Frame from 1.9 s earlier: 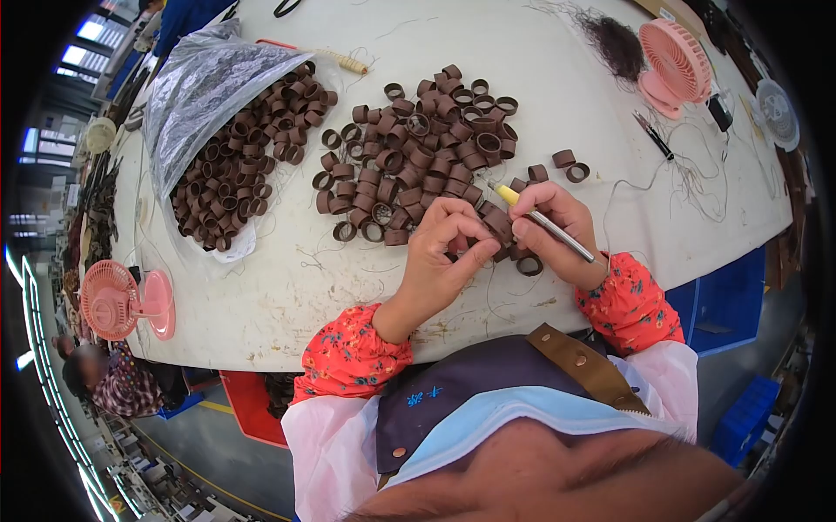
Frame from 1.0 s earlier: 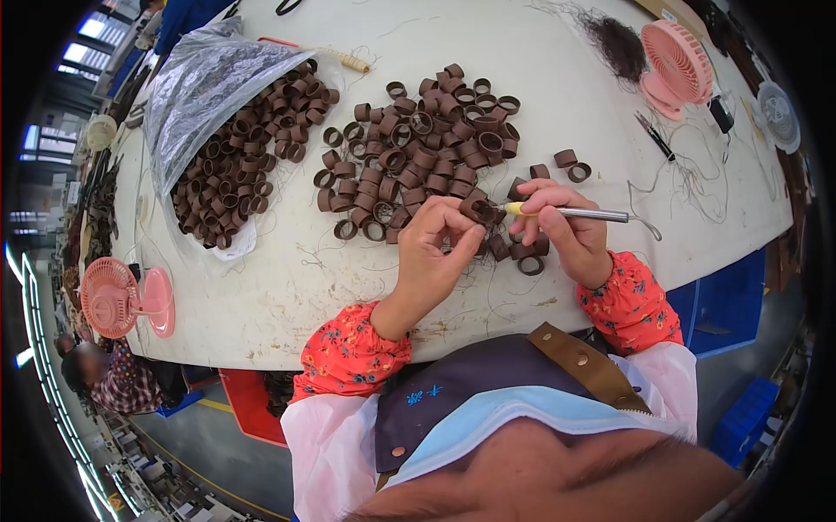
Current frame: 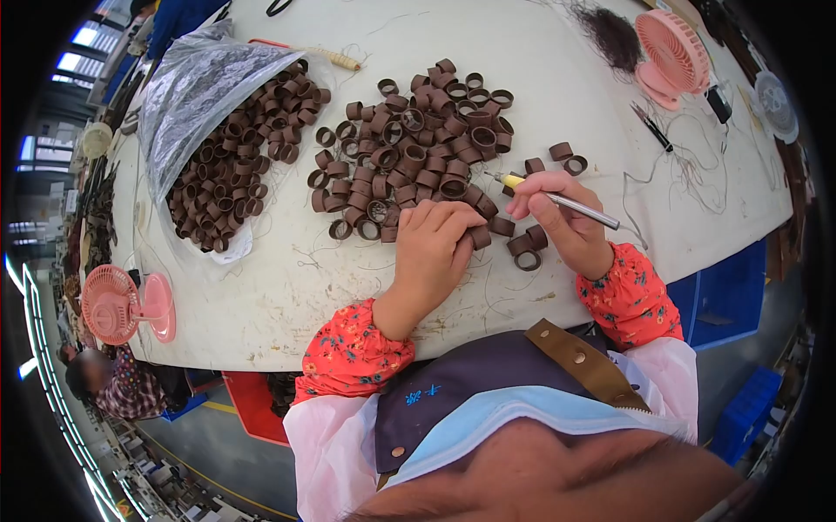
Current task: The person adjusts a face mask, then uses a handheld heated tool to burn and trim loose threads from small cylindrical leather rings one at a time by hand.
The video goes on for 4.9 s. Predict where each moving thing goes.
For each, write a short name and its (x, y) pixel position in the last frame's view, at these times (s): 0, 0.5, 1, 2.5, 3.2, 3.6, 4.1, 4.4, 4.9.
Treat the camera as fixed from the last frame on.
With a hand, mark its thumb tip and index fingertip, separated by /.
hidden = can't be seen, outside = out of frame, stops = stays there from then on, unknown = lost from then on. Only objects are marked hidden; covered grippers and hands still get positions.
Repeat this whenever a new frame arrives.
silver heated pen tool with yellow tip: (562, 201) (530, 211) (522, 228) (561, 200) (557, 200) (528, 223) (534, 221) (529, 228) (554, 201)
brown leather ring: (478, 236) (490, 217) (488, 220) (486, 233) (487, 233) (489, 230) (495, 225) (487, 232) (479, 234)
left hand: (468, 236)/(478, 221) (475, 229)/(473, 204) (476, 230)/(474, 210) (472, 228)/(470, 221) (472, 228)/(471, 223) (467, 222)/(472, 218) (477, 234)/(481, 217) (468, 224)/(470, 218) (464, 221)/(464, 217)
right hand: (531, 209)/(521, 190) (501, 227)/(508, 197) (506, 231)/(497, 216) (542, 202)/(518, 218) (538, 204)/(514, 218) (499, 237)/(495, 208) (507, 233)/(505, 209) (501, 237)/(496, 210) (536, 205)/(513, 214)

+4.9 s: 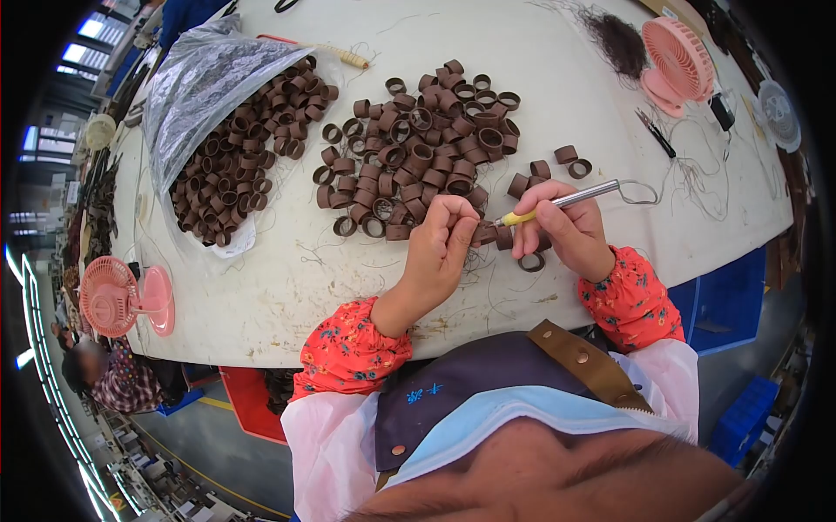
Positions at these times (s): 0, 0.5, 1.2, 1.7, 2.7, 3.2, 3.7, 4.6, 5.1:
silver heated pen tool with yellow tip: (560, 202) (558, 202) (528, 219) (545, 207) (536, 211) (566, 206) (562, 208) (540, 210) (538, 219)
brown leather ring: (485, 234) (485, 234) (485, 229) (496, 209) (488, 213) (474, 205) (483, 211) (499, 221) (495, 221)
left hand: (470, 220)/(471, 216) (472, 216)/(469, 216) (472, 218)/(464, 207) (480, 226)/(467, 209) (485, 234)/(478, 230) (472, 226)/(465, 225) unknown
right hand: (544, 206)/(520, 214) (541, 206)/(517, 213) (507, 226)/(498, 204) (516, 215)/(519, 196) (515, 220)/(510, 200) (551, 206)/(527, 203) (544, 209)/(522, 207) (514, 219)/(513, 202) (515, 226)/(516, 213)

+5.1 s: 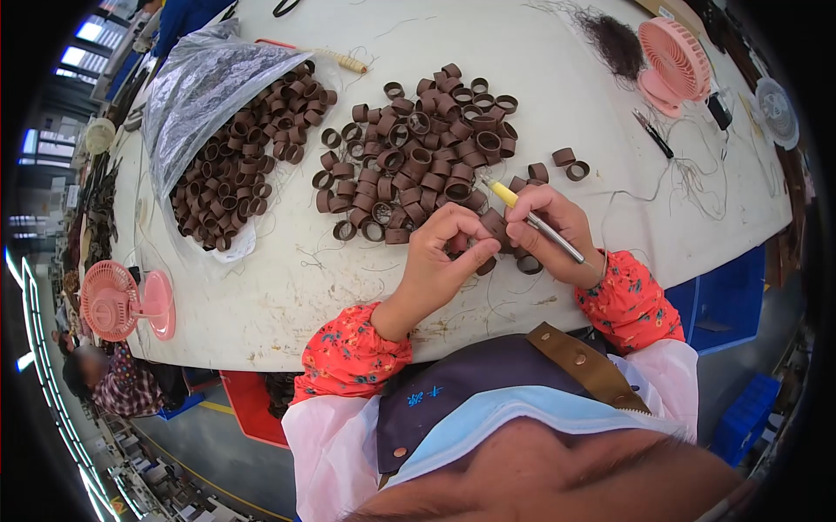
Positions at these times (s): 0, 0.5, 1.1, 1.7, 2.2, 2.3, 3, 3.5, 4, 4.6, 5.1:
silver heated pen tool with yellow tip: (536, 222) (544, 197) (561, 204) (528, 213) (535, 219) (533, 219) (534, 217) (532, 228) (572, 203) stops
brown leather ring: (494, 224) (480, 210) (475, 208) (466, 198) hidden hidden hidden hidden hidden hidden hidden
brown leather ring: hidden hidden hidden (486, 227) (493, 216) (493, 218) (484, 235) (492, 237) (483, 240) (488, 243) (489, 243)
left hand: (493, 248)/(483, 244) (478, 233)/(472, 231) (473, 229)/(466, 227) (459, 216)/(454, 211) (486, 233)/(480, 206) (480, 236)/(479, 213) (466, 221)/(467, 217) (472, 229)/(473, 223) (468, 227)/(467, 222) (473, 233)/(470, 228) (473, 233)/(471, 227)
right hand: (513, 229)/(514, 216) (531, 199)/(516, 182) (547, 206)/(527, 203) (501, 235)/(504, 207) (511, 227)/(509, 211) (512, 228)/(508, 212) (512, 233)/(505, 201) (503, 244)/(502, 217) (559, 202)/(527, 198) unknown

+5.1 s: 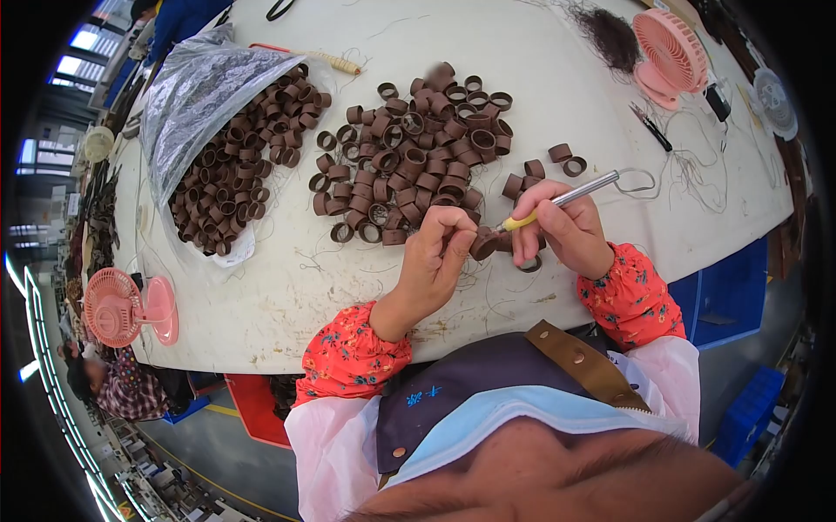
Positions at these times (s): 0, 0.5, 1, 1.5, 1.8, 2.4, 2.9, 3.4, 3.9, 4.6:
silver heated pen tool with yellow tip: (562, 200) (536, 224) (530, 235) (555, 204) (553, 205) (552, 205) (524, 226) (538, 212) (536, 218) (548, 205)
brown leather ring: (485, 243) (495, 228) (491, 230) (477, 238) (478, 239) (478, 239) (484, 234) (491, 214) (493, 221) (473, 207)
left hand: (469, 233)/(466, 227) (470, 224)/(470, 210) (471, 225)/(474, 220) (463, 221)/(460, 219) (464, 223)/(464, 220) (464, 223)/(464, 220) (467, 220)/(456, 210) (481, 236)/(469, 216) (489, 245)/(482, 242) (470, 232)/(464, 230)
right hand: (544, 206)/(519, 215) (506, 234)/(503, 206) (502, 244)/(498, 222) (540, 207)/(515, 215) (535, 209)/(511, 218) (533, 209)/(509, 219) (500, 234)/(493, 214) (509, 221)/(512, 203) (509, 227)/(508, 208) (528, 205)/(513, 184)

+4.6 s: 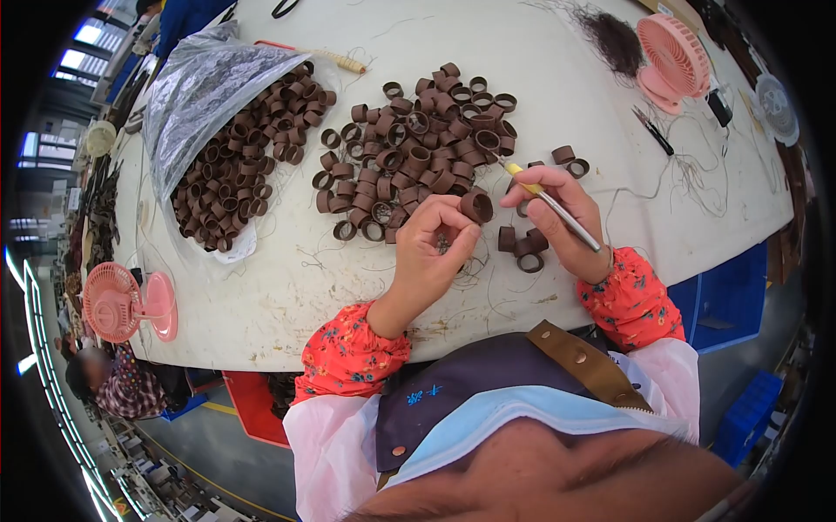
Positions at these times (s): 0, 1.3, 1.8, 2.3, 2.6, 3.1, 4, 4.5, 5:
silver heated pen tool with yellow tip: (553, 205) (560, 205) (549, 206) (546, 217) (538, 226) (539, 209) (561, 205) (546, 207) (549, 207)
brown leather ring: (477, 206) (472, 206) (486, 219) (497, 210) (493, 224) (492, 218) (476, 210) (490, 222) (502, 205)
left hand: (474, 232)/(468, 229) (473, 228)/(467, 226) (476, 242)/(475, 238) (479, 232)/(473, 213) (492, 247)/(484, 243) (487, 240)/(480, 239) (477, 231)/(471, 230) (482, 242)/(481, 241) (485, 236)/(480, 217)
right hand: (532, 205)/(518, 184) (540, 206)/(519, 204) (527, 205)/(515, 197) (513, 222)/(518, 207) (511, 231)/(513, 217) (520, 209)/(511, 191) (542, 208)/(521, 203) (521, 212)/(513, 200) (518, 214)/(520, 197)

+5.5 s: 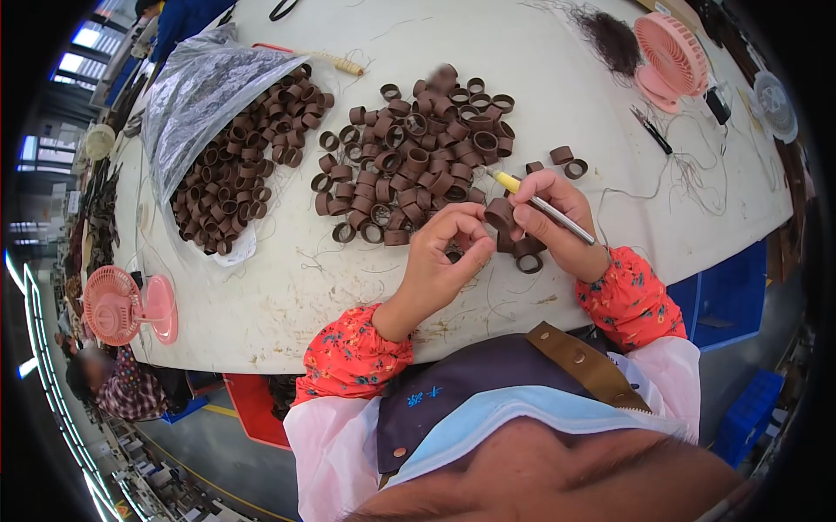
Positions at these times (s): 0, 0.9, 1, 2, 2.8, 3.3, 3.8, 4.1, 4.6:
silver heated pen tool with yellow tip: (543, 206) (533, 213) (538, 206) (549, 200) (541, 201) (564, 199) (574, 188) (580, 179) (546, 213)
brown leather ring: (500, 214) (474, 202) (479, 209) (497, 220) (483, 221) (473, 215) (453, 202) hidden hidden
left hand: (487, 241)/(481, 239) (446, 218)/(442, 224) (455, 227)/(448, 232) (479, 243)/(466, 232) (482, 238)/(478, 229) (469, 227)/(471, 221) (455, 220)/(450, 213) (435, 215)/(432, 201) (471, 233)/(471, 227)
right hand: (521, 211)/(519, 197) (500, 224)/(501, 205) (505, 220)/(506, 200) (514, 220)/(515, 197) (530, 204)/(505, 187) (543, 203)/(518, 208) (556, 188)/(529, 193) (568, 173)/(537, 176) (524, 216)/(511, 197)

